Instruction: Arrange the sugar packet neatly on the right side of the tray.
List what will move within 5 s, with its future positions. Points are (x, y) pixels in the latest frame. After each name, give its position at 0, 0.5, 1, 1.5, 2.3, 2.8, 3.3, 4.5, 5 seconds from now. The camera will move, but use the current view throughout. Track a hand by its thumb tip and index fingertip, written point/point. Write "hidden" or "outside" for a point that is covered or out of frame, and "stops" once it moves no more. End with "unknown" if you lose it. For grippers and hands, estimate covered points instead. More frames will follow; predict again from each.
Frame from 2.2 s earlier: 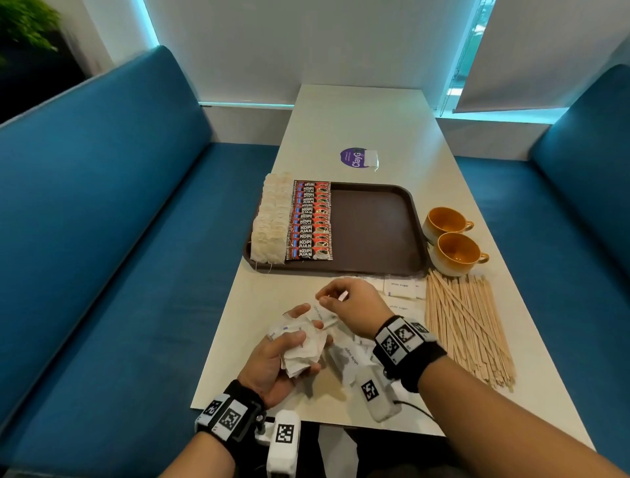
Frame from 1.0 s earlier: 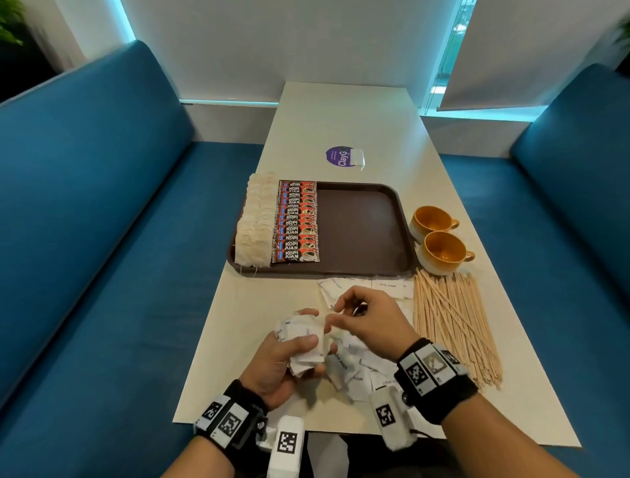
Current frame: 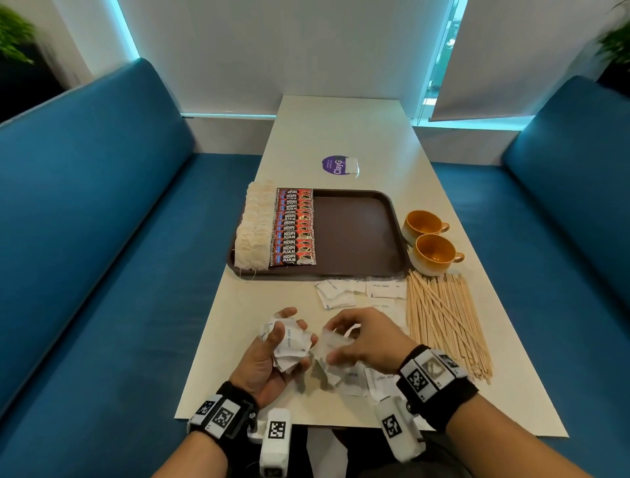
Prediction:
small clump of white sugar packets: (334, 348) (332, 351) (328, 316) (302, 331) hidden hidden hidden hidden hidden
small clump of white sugar packets: (352, 381) (352, 381) (352, 381) (352, 381) (352, 381) (345, 371) (344, 371) (300, 326) hidden
left hand: (287, 325)/(299, 310) (285, 324)/(300, 310) (308, 346)/(304, 314) (307, 333)/(311, 318) (294, 327)/(296, 324) (294, 328)/(298, 322) (289, 325)/(299, 320) (286, 328)/(310, 314) (297, 340)/(300, 311)
right hand: (327, 361)/(326, 331) (327, 374)/(326, 325) (321, 331)/(329, 309) (292, 349)/(303, 320) (364, 341)/(367, 341) (344, 376)/(340, 352) (347, 385)/(347, 365) (296, 346)/(303, 329) (361, 322)/(367, 315)

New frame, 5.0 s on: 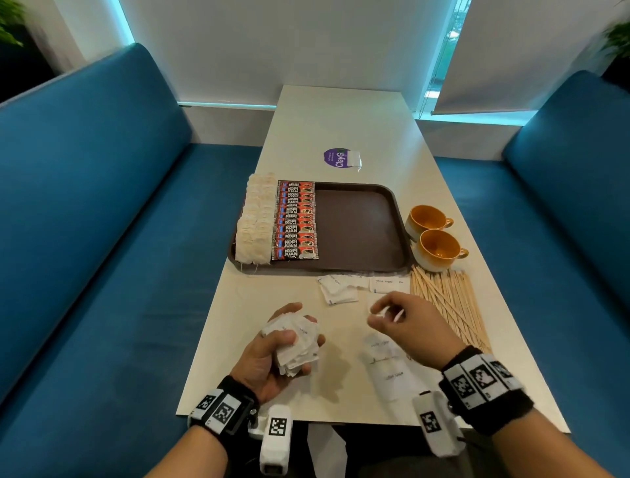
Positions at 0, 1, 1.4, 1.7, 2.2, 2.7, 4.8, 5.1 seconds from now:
white sugar packet: (382, 348) (383, 337) (308, 333) (313, 337) (320, 314) (310, 330) hidden hidden
left hand: (302, 336)/(304, 306) (299, 326)/(305, 316) (297, 324)/(305, 314) (309, 339)/(302, 319) (309, 336)/(307, 316) (314, 344)/(307, 321) unknown
right hand: (367, 318)/(372, 311) (373, 355)/(371, 337) (327, 330)/(308, 331) (330, 318)/(327, 307) (333, 323)/(333, 312) (332, 344)/(337, 333) unknown

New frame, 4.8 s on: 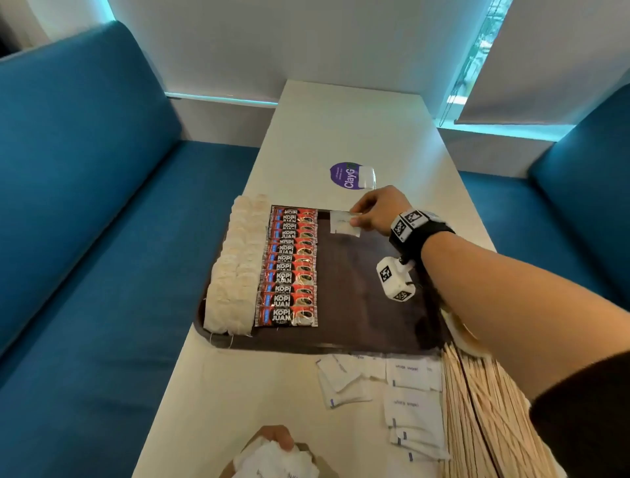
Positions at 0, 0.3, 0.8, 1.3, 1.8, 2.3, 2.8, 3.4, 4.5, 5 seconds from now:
white sugar packet: hidden hidden hidden hidden hidden (295, 437) (309, 431) (308, 432) hidden hidden

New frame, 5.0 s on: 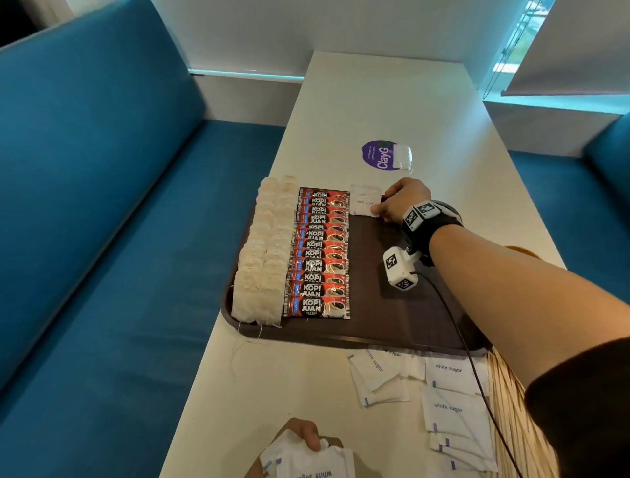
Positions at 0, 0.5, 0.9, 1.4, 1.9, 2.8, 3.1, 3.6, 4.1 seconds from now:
white sugar packet: hidden (322, 466) (326, 474) (332, 476) (345, 464) (340, 465) (340, 458) (346, 465) (363, 431)

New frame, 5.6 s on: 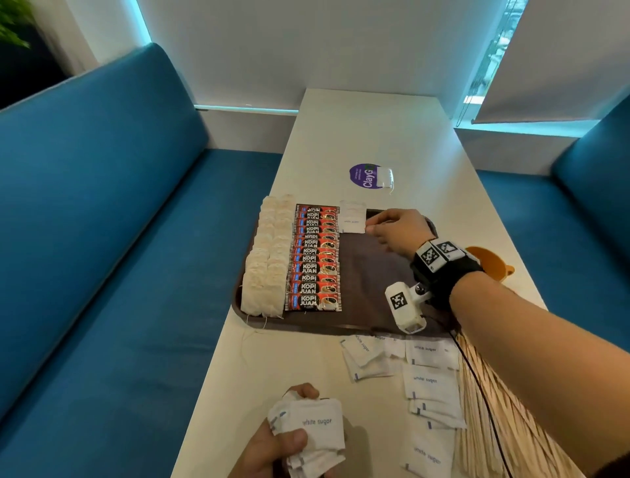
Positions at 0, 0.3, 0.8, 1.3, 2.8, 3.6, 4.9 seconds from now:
white sugar packet: hidden (321, 429) (335, 426) (338, 430) (355, 231) stops
white sugar packet: hidden hidden hidden hidden (318, 431) (315, 429) (339, 428)

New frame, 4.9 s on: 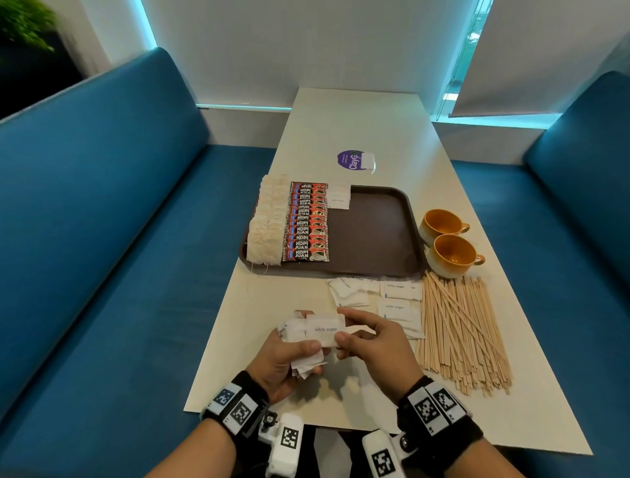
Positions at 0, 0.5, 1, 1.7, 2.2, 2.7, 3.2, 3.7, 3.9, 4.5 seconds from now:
white sugar packet: (325, 329) (325, 333) (328, 336) (338, 290) (342, 205) stops
white sugar packet: hidden hidden hidden (306, 328) (316, 334) (316, 330) (314, 327) (317, 334) (326, 330) (330, 335)
left hand: (324, 346)/(318, 320) (320, 330)/(319, 317) (317, 332)/(317, 321) (304, 319)/(311, 311) (321, 347)/(331, 323) (322, 341)/(332, 328) (320, 337)/(326, 322) (320, 344)/(322, 318) (318, 335)/(320, 314) (319, 338)/(320, 311)
right hand: (337, 338)/(340, 308) (339, 337)/(334, 315) (343, 336)/(338, 319) (351, 296)/(349, 281) (351, 211)/(350, 203) (340, 209)/(340, 203) (352, 215)/(350, 210) (328, 328)/(329, 316) (334, 328)/(338, 321) (328, 334)/(319, 331)

